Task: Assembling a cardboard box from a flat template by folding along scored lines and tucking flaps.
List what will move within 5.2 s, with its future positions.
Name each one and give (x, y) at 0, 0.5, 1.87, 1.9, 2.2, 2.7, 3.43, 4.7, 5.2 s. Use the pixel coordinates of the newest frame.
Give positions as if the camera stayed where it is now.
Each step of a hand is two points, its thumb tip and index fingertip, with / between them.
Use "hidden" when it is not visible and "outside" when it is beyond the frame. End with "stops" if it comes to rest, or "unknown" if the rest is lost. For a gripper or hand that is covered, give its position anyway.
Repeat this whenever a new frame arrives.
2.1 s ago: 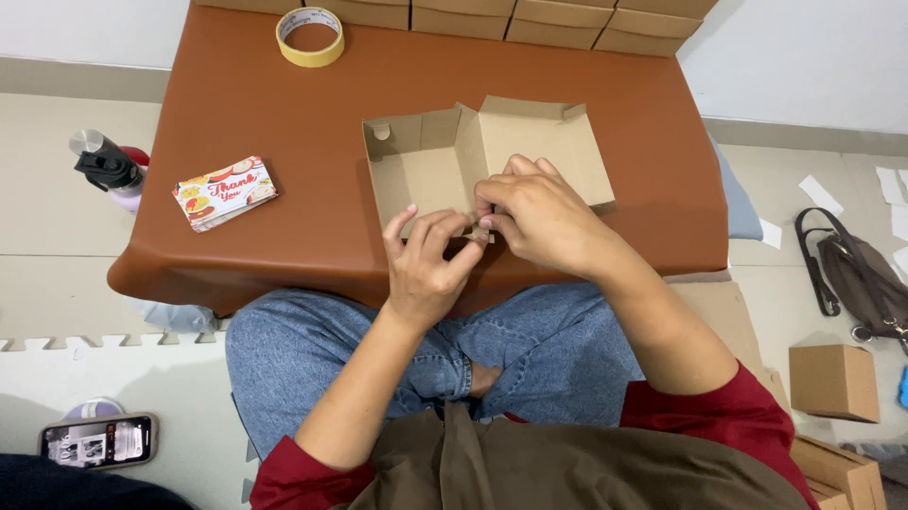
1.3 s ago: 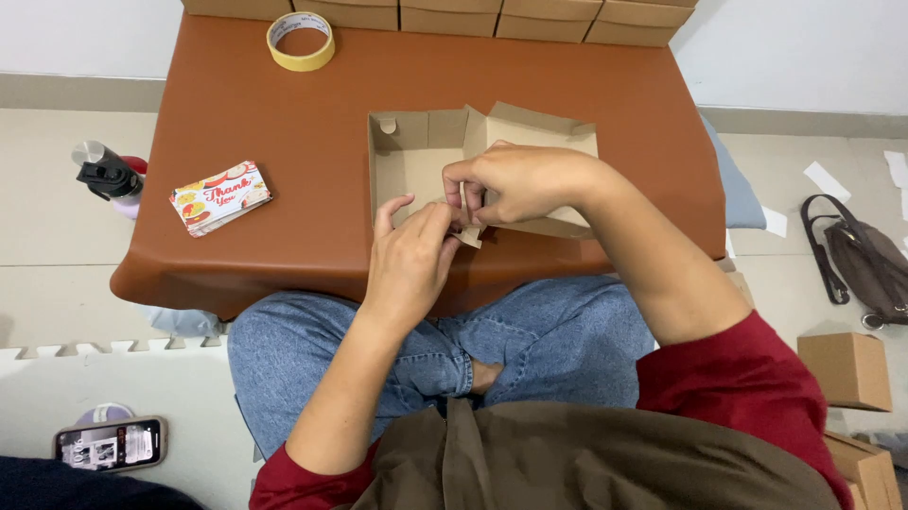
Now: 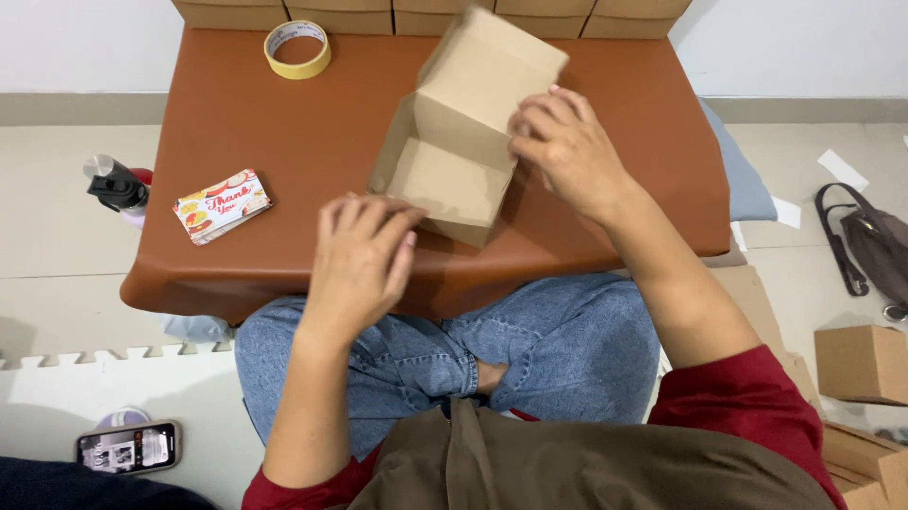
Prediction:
brown cardboard box with hinged lid: (465, 130) (458, 120) (462, 158) (463, 159) (462, 157) (463, 149) (459, 151) (461, 185) (458, 187)
left hand: (411, 238)/(419, 210) (393, 187)/(438, 153) (480, 211)/(474, 210) (481, 211)/(473, 210) (486, 211)/(479, 208) (470, 206)/(482, 196) (466, 219)/(514, 174) (425, 285)/(423, 291) (428, 280)/(423, 287)
right hand: (525, 151)/(516, 152) (461, 212)/(463, 186) (494, 229)/(498, 244) (495, 227)/(497, 243) (495, 225)/(496, 239) (500, 216)/(501, 230) (496, 217)/(500, 226) (453, 275)/(454, 277) (451, 284)/(455, 293)

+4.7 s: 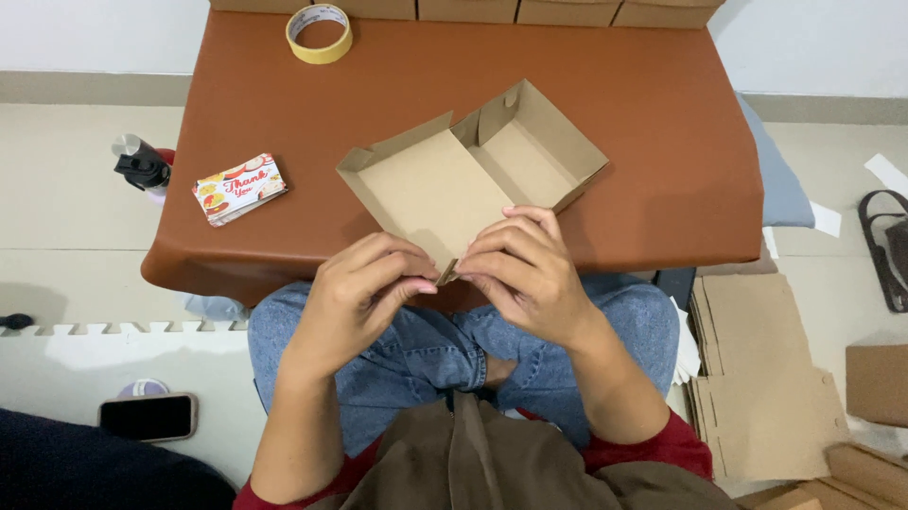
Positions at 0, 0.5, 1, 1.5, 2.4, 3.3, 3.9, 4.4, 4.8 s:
brown cardboard box with hinged lid: (472, 177) (471, 179) (474, 178) (475, 182) (514, 178) (516, 174) (518, 171) (504, 161) (481, 131)
left hand: (431, 277)/(429, 283) (435, 272)/(430, 279) (434, 273)/(438, 273) (455, 291)/(451, 296) (486, 266)/(486, 260) (510, 275)/(510, 279) (522, 275)/(518, 280) (475, 243)/(459, 196) (447, 238)/(453, 225)
right hand: (462, 269)/(462, 271) (460, 277)/(462, 287) (458, 275)/(463, 288) (481, 275)/(489, 292) (576, 278)/(564, 257) (535, 274)/(531, 261) (525, 280)/(533, 268) (614, 211)/(609, 218) (488, 224)/(496, 181)

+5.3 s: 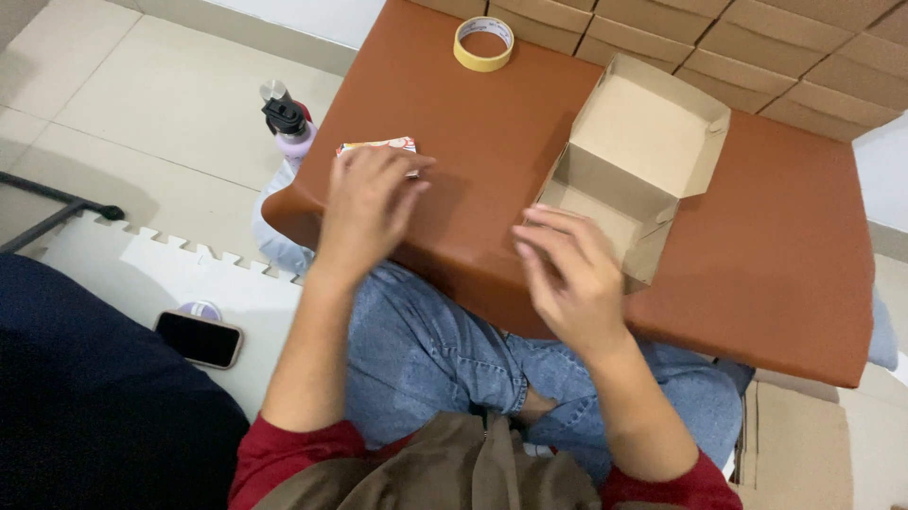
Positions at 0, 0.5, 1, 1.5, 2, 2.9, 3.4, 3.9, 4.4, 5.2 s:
brown cardboard box with hinged lid: (634, 170) (634, 170) (634, 170) (634, 170) (634, 170) (634, 170) (635, 189) (618, 239) (605, 252) (597, 254)
thank-you card: (386, 147) (383, 161) (384, 161) (469, 155) (595, 235) (592, 246) (592, 246) (592, 246) hidden hidden
left hand: (425, 188)/(429, 169) (370, 187)/(369, 148) (373, 187)/(370, 146) (440, 165)/(440, 159) (576, 210)/(572, 221) (607, 171)/(597, 164) (582, 141)/(578, 137) (558, 193)/(593, 168) (527, 270)/(559, 247) (536, 294)/(551, 255)
right hand: (521, 246)/(513, 232) (412, 183)/(404, 165) (412, 174)/(410, 168) (499, 170)/(495, 165) (612, 233)/(614, 250) (710, 233)/(714, 225) (710, 199)/(728, 183) (686, 259)/(684, 225) (664, 312)/(659, 266) (656, 313)/(652, 271)

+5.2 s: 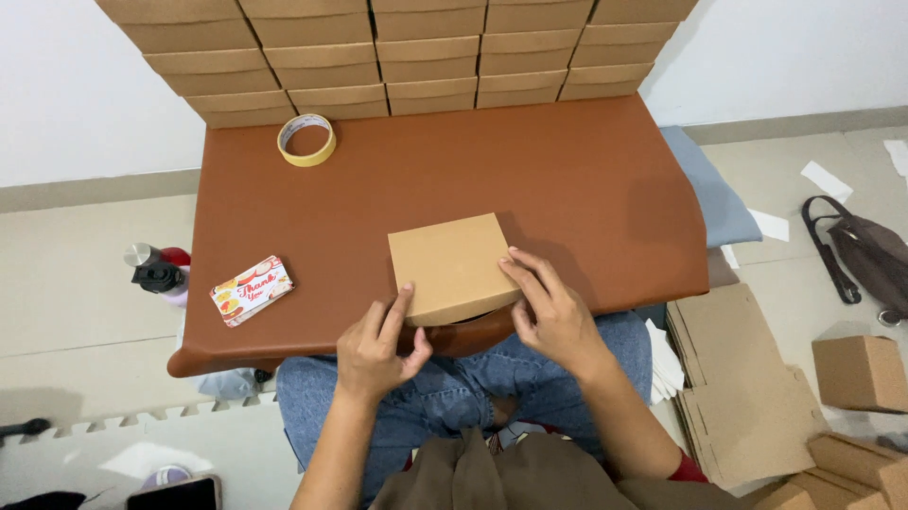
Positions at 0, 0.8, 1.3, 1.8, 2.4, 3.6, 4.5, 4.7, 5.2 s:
brown cardboard box with hinged lid: (453, 269) (472, 246) outside outside outside hidden hidden hidden hidden
stack of flat cardboard templates: (741, 382) (741, 382) (741, 382) hidden hidden (744, 386) (780, 374) (785, 370) (692, 389)
left hand: (417, 328)/(412, 289) (436, 299)/(425, 264) (630, 32)/outside outside outside (581, 253)/(570, 209) (695, 329)/(698, 327) (761, 408)/(736, 364) (644, 384)/(629, 357)
right hand: (526, 297)/(503, 266) (523, 283)/(520, 255) (757, 30)/outside outside outside (686, 440)/(723, 425) (808, 442)/(815, 442) (812, 444)/(817, 440) (669, 440)/(677, 426)

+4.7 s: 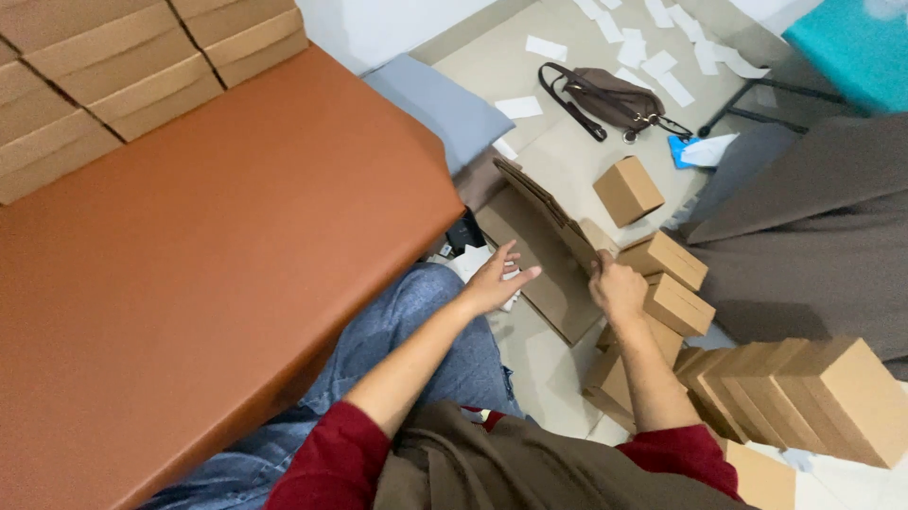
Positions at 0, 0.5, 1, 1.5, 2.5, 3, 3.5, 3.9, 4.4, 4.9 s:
stack of flat cardboard templates: (556, 220) (513, 274) (524, 283) (575, 262) (392, 172) (398, 171) (355, 193) (362, 218) (337, 225) (337, 225)
flat cardboard box template: hidden hidden hidden hidden (398, 171) (404, 172) (373, 181) (381, 195) (382, 198) (366, 186)
left hand: (535, 273)/(511, 244) (490, 289)/(469, 274) (500, 293)/(475, 264) (491, 226)/(493, 224) (294, 123)/(269, 127) (292, 129)/(239, 121) (358, 293)/(345, 268) (373, 303)/(359, 285) (377, 310)/(349, 270) (367, 312)/(367, 284)
right hand: (597, 266)/(601, 259) (500, 339)/(504, 321) (575, 331)/(560, 331) (637, 342)/(653, 317) (477, 218)/(479, 213) (486, 228)/(487, 242) (412, 302)/(400, 274) (411, 291)/(403, 263) (395, 299)/(401, 266) (401, 282)/(393, 257)

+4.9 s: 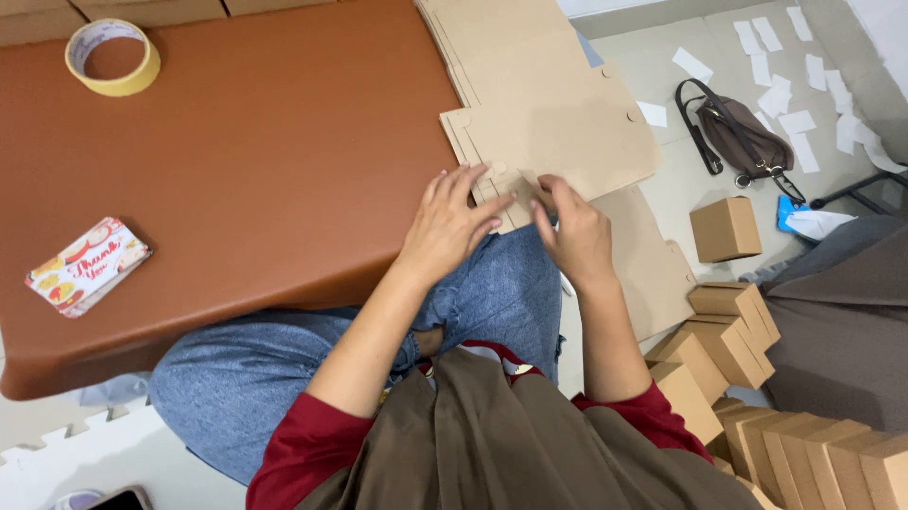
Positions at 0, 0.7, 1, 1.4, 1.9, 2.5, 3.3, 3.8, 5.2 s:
flat cardboard box template: (553, 102) (550, 55) (591, 18) (530, 82) (440, 149) (268, 153) (265, 142) (256, 139) (296, 189)
left hand: (499, 222)/(507, 197) (504, 220)/(513, 206) (500, 220)/(512, 201) (494, 227)/(500, 215) (349, 286)/(296, 217) (206, 279)/(183, 282) (217, 257)/(183, 244) (197, 258)/(177, 242) (255, 229)/(199, 191)
right hand: (538, 207)/(541, 181) (625, 128)/(624, 141) (644, 64)/(647, 65) (505, 162)/(496, 165) (419, 268)/(412, 267) (392, 231)/(388, 213) (236, 324)/(214, 248) (364, 264)/(345, 201) (353, 239)/(354, 205)

